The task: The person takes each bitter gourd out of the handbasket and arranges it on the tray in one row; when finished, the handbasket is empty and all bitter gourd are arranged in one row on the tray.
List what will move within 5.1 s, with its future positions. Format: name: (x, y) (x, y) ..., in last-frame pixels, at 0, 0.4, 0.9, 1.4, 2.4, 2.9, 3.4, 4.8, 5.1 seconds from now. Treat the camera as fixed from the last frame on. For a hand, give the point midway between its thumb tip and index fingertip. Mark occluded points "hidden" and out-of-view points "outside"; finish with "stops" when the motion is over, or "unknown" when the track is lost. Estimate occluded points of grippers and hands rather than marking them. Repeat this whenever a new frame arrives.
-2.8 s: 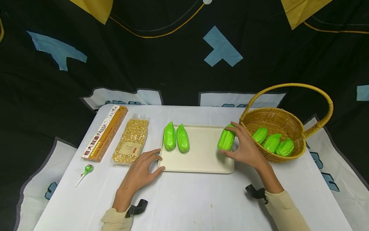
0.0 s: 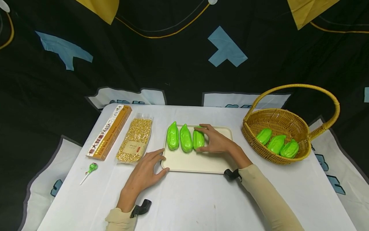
right hand: (191, 139) (192, 138) (204, 134) (219, 131) (252, 128) (257, 128) (258, 130) (255, 135) (254, 134)

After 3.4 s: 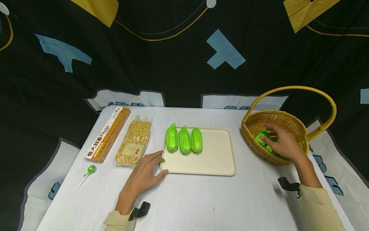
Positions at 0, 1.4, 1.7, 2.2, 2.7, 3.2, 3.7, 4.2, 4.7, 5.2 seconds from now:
green bitter gourd: (262, 137) (261, 137) (260, 136) (259, 135) (260, 134) (263, 134) (266, 134) (268, 134) (271, 134) (266, 135)
right hand: (257, 131) (253, 136) (253, 135) (252, 134) (252, 134) (256, 134) (258, 133) (261, 133) (265, 132) (259, 134)

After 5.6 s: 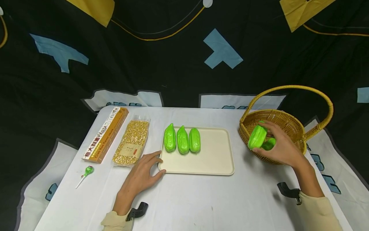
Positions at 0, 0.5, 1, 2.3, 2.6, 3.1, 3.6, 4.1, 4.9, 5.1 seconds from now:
green bitter gourd: (257, 137) (246, 139) (233, 142) (210, 144) (208, 143) (206, 142) stops
right hand: (251, 136) (239, 139) (226, 143) (204, 143) (202, 142) (199, 140) (199, 140) (204, 138) (220, 135) (224, 134)

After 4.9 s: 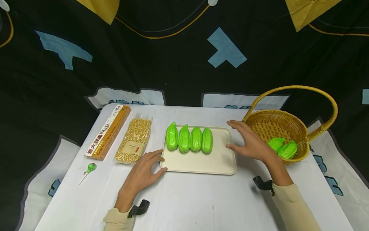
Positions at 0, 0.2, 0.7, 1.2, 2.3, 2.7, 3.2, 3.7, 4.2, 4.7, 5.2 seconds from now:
green bitter gourd: (276, 144) (276, 144) (276, 144) (276, 144) (276, 144) (273, 145) (270, 143) (268, 140) stops
right hand: (222, 134) (226, 134) (239, 133) (252, 135) (268, 139) (268, 142) (264, 141) (260, 140) (259, 138) stops

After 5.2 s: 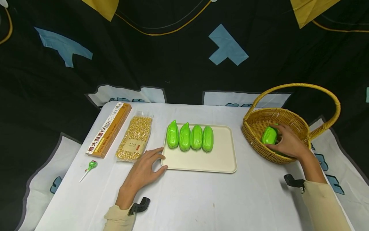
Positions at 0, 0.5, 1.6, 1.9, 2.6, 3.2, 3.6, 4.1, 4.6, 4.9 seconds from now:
green bitter gourd: (270, 136) (274, 135) (277, 133) (275, 132) (265, 135) (251, 136) (242, 136) (232, 138) (226, 139) (223, 140)
right hand: (262, 135) (266, 135) (269, 132) (267, 133) (257, 136) (243, 138) (235, 139) (225, 139) (219, 140) (216, 141)

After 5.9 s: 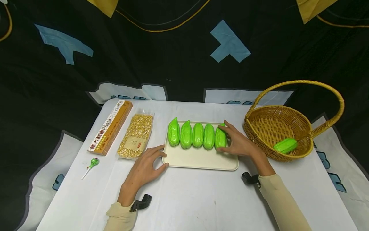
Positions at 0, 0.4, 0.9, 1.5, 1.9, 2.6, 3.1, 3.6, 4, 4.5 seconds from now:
green bitter gourd: (285, 145) (285, 145) (285, 145) (285, 145) (285, 145) (285, 145) (286, 145) (288, 142) (289, 138) (289, 134)
right hand: (213, 138) (215, 138) (225, 135) (244, 131) (256, 131) (273, 135) (275, 137) (278, 137) (279, 134) (281, 133)

